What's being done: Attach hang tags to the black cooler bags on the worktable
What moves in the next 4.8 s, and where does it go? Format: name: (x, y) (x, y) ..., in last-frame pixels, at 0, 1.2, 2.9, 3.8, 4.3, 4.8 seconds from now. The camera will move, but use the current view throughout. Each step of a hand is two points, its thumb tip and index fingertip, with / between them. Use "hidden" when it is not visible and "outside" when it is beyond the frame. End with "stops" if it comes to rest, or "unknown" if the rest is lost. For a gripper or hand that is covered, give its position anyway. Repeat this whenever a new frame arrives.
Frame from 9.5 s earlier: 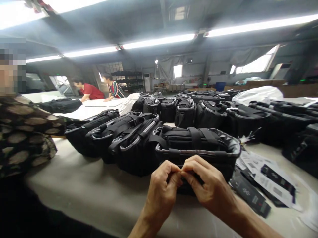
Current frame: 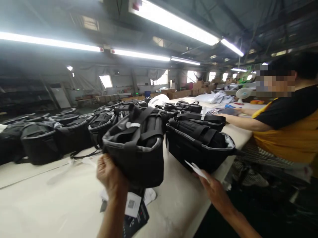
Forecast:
black cooler bag with grey trim: hidden (165, 151) (125, 162) stops
bunch of white strips: (198, 171) (214, 138) (130, 218) (82, 213) stops
bundle of hang tags: (124, 202) (124, 202) (124, 202) (124, 202) (116, 193) (108, 185)
right hand: (196, 171)/(190, 166) (204, 143)/(207, 134) outside unknown

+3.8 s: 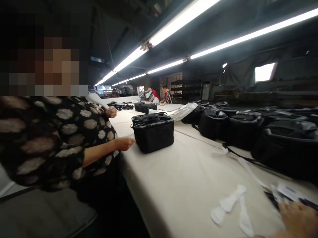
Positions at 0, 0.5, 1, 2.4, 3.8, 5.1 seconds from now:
bundle of hang tags: (293, 197) (309, 222) outside (307, 227) stops

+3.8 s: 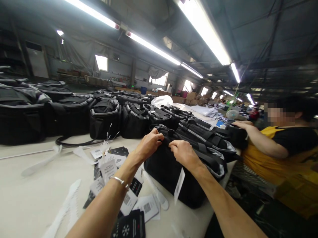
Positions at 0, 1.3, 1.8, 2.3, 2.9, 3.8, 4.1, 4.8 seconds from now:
black and white hang tag: (179, 184) hidden hidden (171, 173) (159, 162) (157, 163) (163, 165) (163, 165)
left hand: (160, 143)/(163, 142) (161, 149)/(159, 148) (156, 150)/(154, 150) (164, 146)/(162, 149) (157, 144)/(152, 138) (157, 145)/(155, 148) (166, 150)/(165, 152) (167, 150)/(165, 154)

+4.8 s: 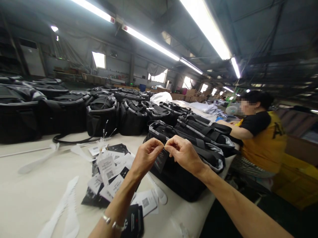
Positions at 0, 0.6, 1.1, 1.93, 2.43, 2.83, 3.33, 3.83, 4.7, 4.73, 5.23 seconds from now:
bundle of hang tags: (110, 175) (110, 175) (110, 175) (110, 175) (110, 175) (110, 175) (110, 175) (104, 188) (106, 179) (106, 179) (103, 181)
black and white hang tag: (161, 161) (161, 161) (162, 162) (160, 163) (157, 153) (154, 146) (151, 137) stops
left hand: (164, 146)/(163, 150) (165, 147)/(163, 151) (166, 147)/(163, 151) (160, 146)/(161, 147) (127, 133)/(124, 119) unknown

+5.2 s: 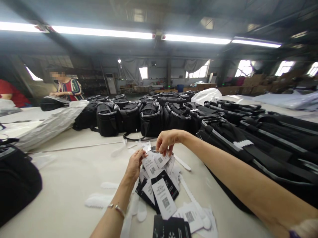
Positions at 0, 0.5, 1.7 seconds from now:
black hang tag with snowflake: (162, 159) (169, 168) (179, 173)
right hand: (158, 155)/(159, 152) (159, 157)/(156, 156) (173, 158)/(173, 160)

